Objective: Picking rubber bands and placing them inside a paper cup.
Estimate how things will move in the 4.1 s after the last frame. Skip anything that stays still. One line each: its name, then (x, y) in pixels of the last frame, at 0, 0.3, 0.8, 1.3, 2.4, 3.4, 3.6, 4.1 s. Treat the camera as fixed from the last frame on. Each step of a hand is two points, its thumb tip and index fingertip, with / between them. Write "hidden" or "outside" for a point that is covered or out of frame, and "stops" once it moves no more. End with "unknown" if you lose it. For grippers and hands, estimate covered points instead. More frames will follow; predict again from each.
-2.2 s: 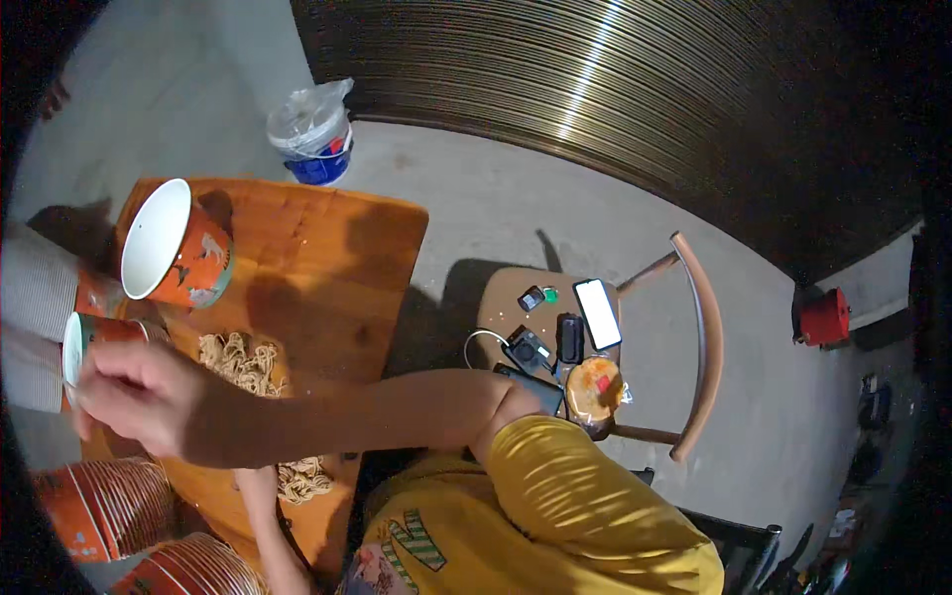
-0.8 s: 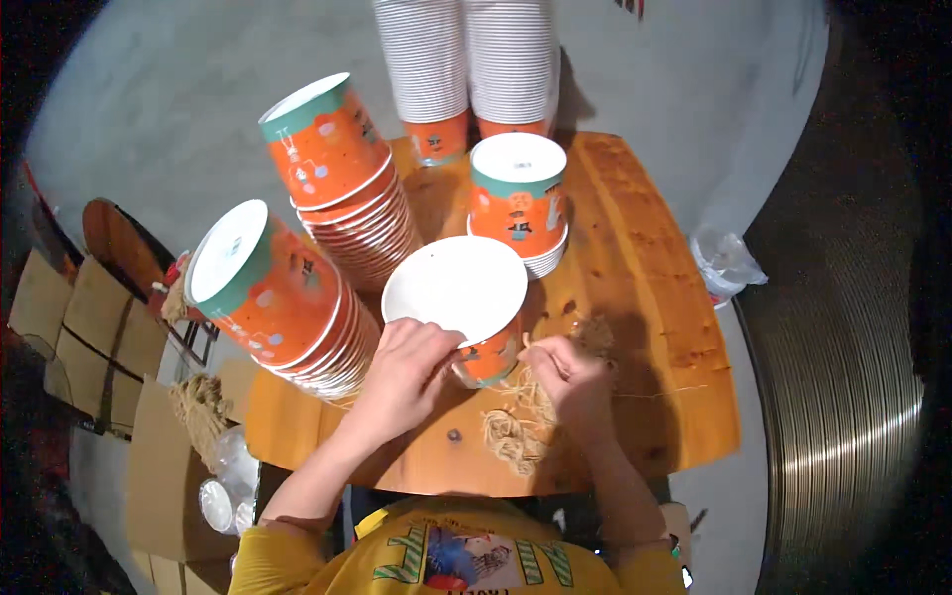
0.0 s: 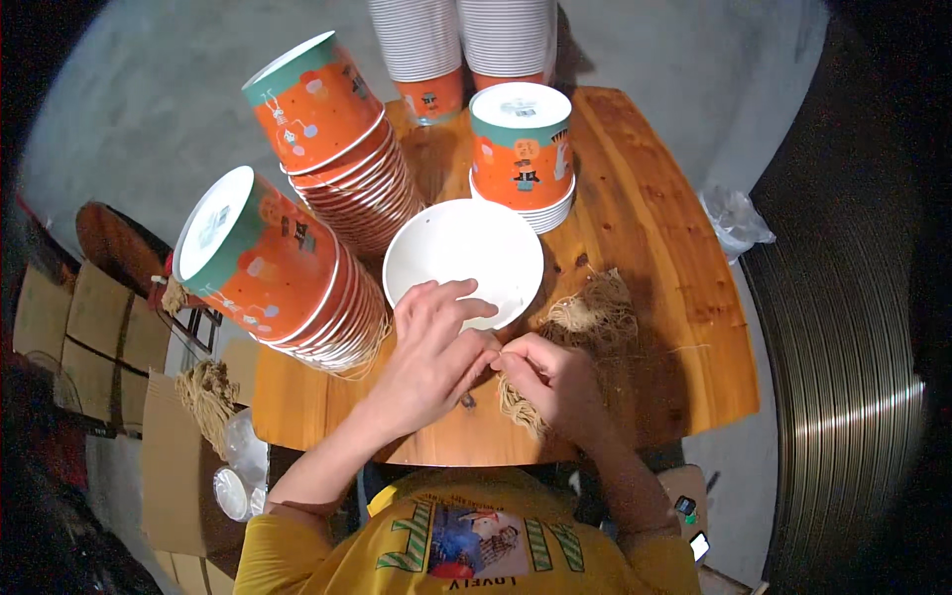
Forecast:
strand of tan twine: (497, 354) (505, 347) (514, 324) (510, 328) (524, 315) (530, 302) (523, 290) (543, 278)
left hand: (489, 356)/(484, 345) (483, 347)/(481, 334) (493, 333)/(500, 308) (495, 335)/(505, 302) (499, 269)/(497, 273) (520, 296)/(520, 291) (534, 295)/(533, 289) (542, 303)/(539, 304)
right hand: (505, 363)/(503, 363) (517, 351)/(514, 350) (518, 333)/(524, 334) (514, 329)/(526, 327) (541, 306)/(548, 300) (556, 303)/(550, 296) (529, 287)/(521, 278) (553, 268)/(551, 258)

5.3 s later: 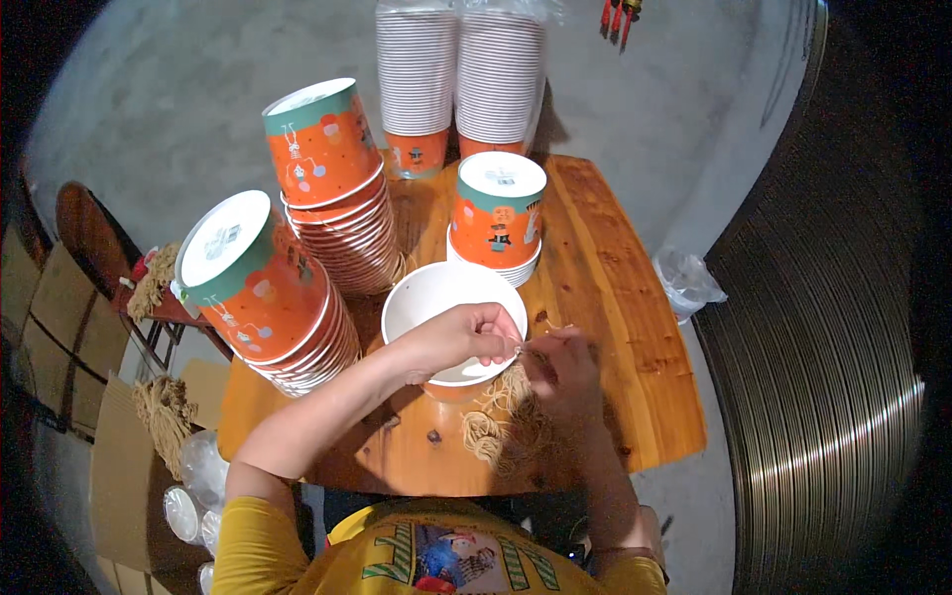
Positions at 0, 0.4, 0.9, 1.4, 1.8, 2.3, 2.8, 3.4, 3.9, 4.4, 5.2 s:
right hand: (529, 362)/(537, 346) (529, 362)/(534, 355) (508, 366)/(520, 364) (527, 352)/(531, 353) stops

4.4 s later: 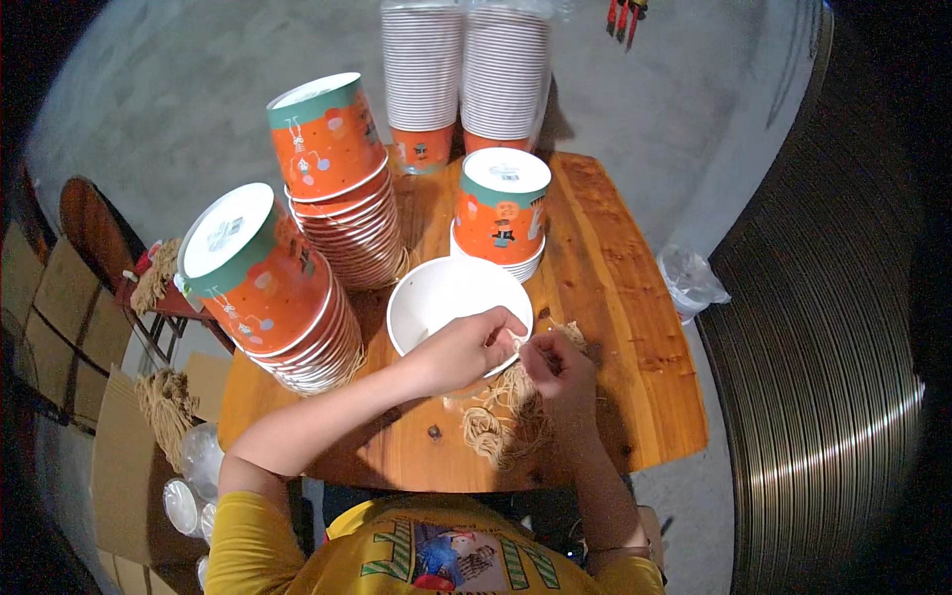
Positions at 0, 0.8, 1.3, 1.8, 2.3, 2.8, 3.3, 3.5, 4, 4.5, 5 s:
left hand: (509, 346)/(514, 334) (505, 351)/(505, 347) (497, 344)/(506, 329) (502, 354)/(508, 333) (507, 343)/(507, 339) (506, 349)/(503, 344) (501, 343)/(499, 318) (502, 342)/(499, 317) (510, 341)/(506, 309) (506, 352)/(514, 309) (510, 352)/(524, 312)

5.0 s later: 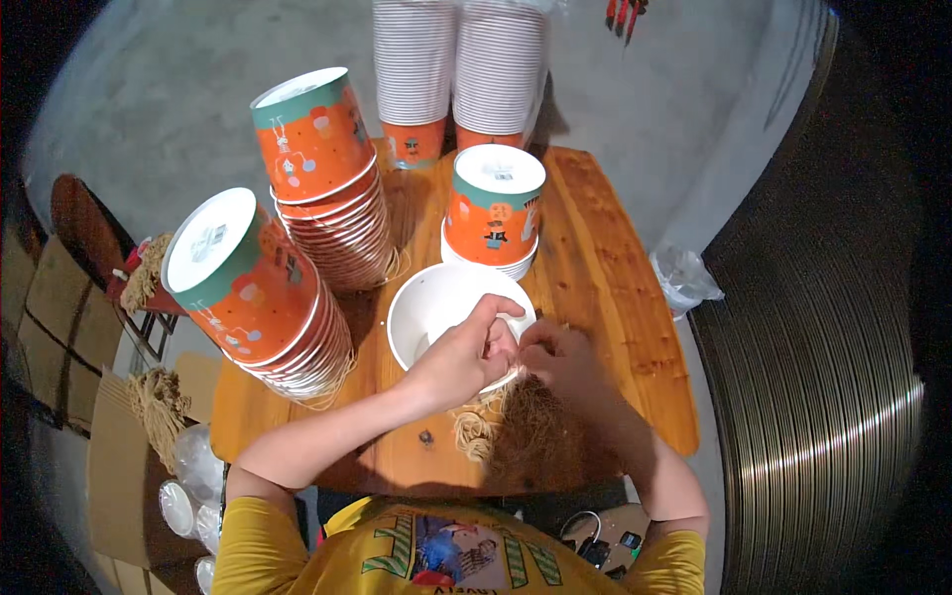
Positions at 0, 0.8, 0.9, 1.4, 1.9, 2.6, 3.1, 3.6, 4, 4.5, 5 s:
orange paper cup with white inside: (461, 329) (459, 330) (459, 329) (459, 327) (459, 327) (462, 328) (475, 320) (471, 309) (469, 311) (478, 309) (458, 310)
strand of tan twine: (518, 354) (514, 350) (510, 350) (516, 364) (517, 368) (518, 371) (475, 341) (463, 360) (481, 318) (474, 322) (516, 278)
left hand: (501, 359)/(516, 319) (502, 359)/(511, 326) (503, 360)/(513, 325) (501, 367)/(505, 353) (499, 360)/(499, 355) (493, 373)/(488, 359) (461, 363)/(456, 353) (475, 358)/(466, 356) (473, 376)/(472, 361) (437, 354)/(443, 341) (404, 299)/(411, 277)
right hand: (522, 350)/(526, 348) (527, 360)/(531, 351) (526, 359)/(530, 351) (531, 359)/(535, 358) (532, 376)/(538, 365) (543, 374)/(543, 369) (493, 326)/(493, 320) (507, 289)/(505, 287) (498, 290)/(502, 292) (496, 280)/(497, 281) (587, 260)/(574, 254)

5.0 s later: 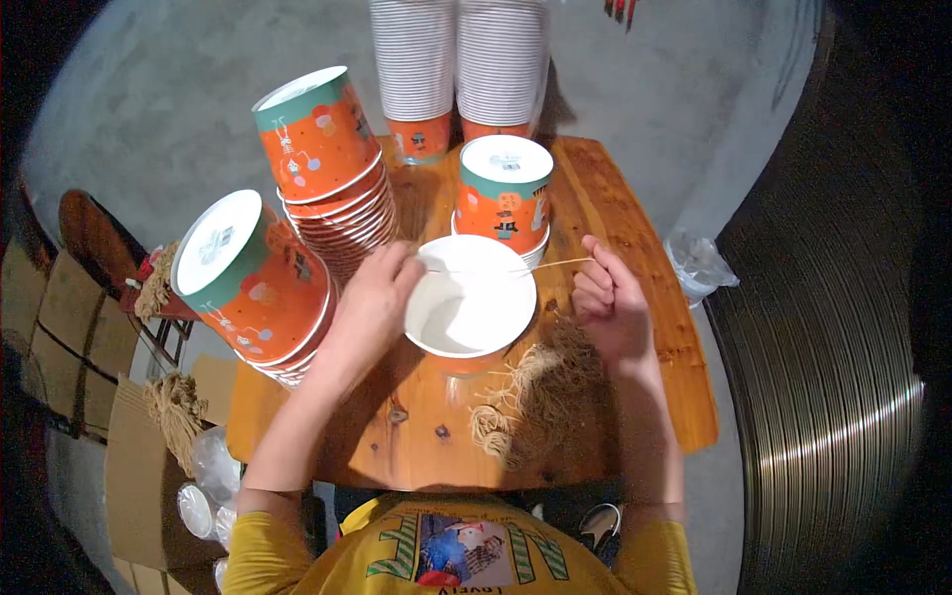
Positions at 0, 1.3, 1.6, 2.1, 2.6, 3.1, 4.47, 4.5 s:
strand of tan twine: (528, 268) (529, 304) (539, 292) (527, 305) (525, 304) (523, 297) (434, 271) (433, 271)
left hand: (415, 293)/(421, 270) (532, 317)/(534, 294) (520, 313)/(516, 293) (480, 350)/(491, 317) (477, 349)/(491, 318) (494, 328)/(492, 330) (521, 320)/(519, 317) (522, 321)/(521, 317)
right hand: (599, 246)/(585, 241) (542, 317)/(539, 311) (541, 329)/(547, 326) (521, 349)/(530, 344) (509, 345)/(521, 344) (504, 342)/(517, 339) (517, 319)/(521, 320) (515, 318)/(520, 318)

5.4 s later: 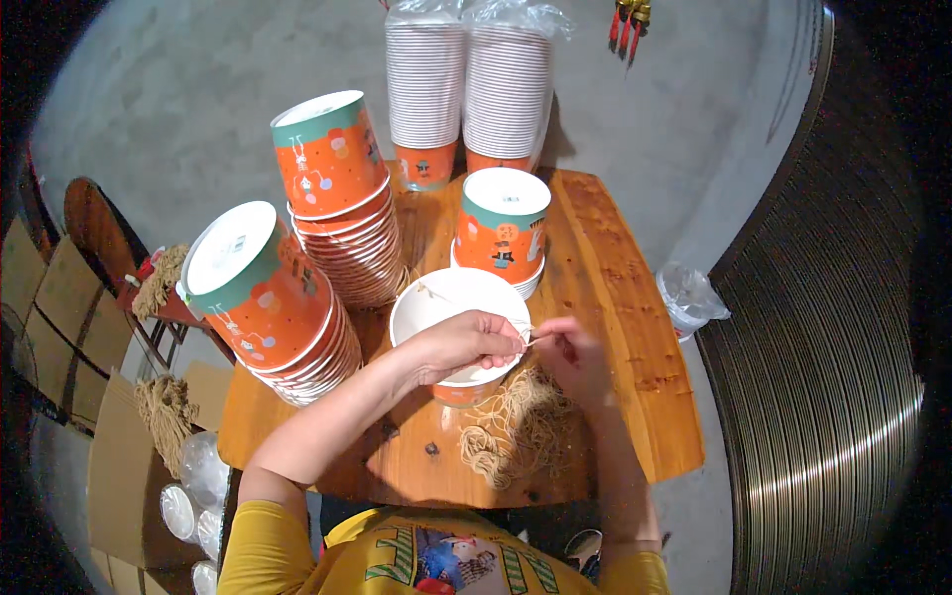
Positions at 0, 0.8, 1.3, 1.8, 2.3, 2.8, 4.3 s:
strand of tan twine: (525, 336) (517, 352) (515, 347) (512, 344) (518, 354) stops
left hand: (520, 347)/(518, 350) (515, 346)/(518, 342) (517, 350)/(511, 336) (499, 345)/(501, 343) (508, 348)/(506, 349) (514, 354)/(507, 353) (510, 357)/(507, 351)
right hand: (536, 340)/(538, 333) (526, 359)/(529, 357) (522, 354)/(530, 351) (522, 350)/(532, 354) (526, 354)/(537, 358) stops

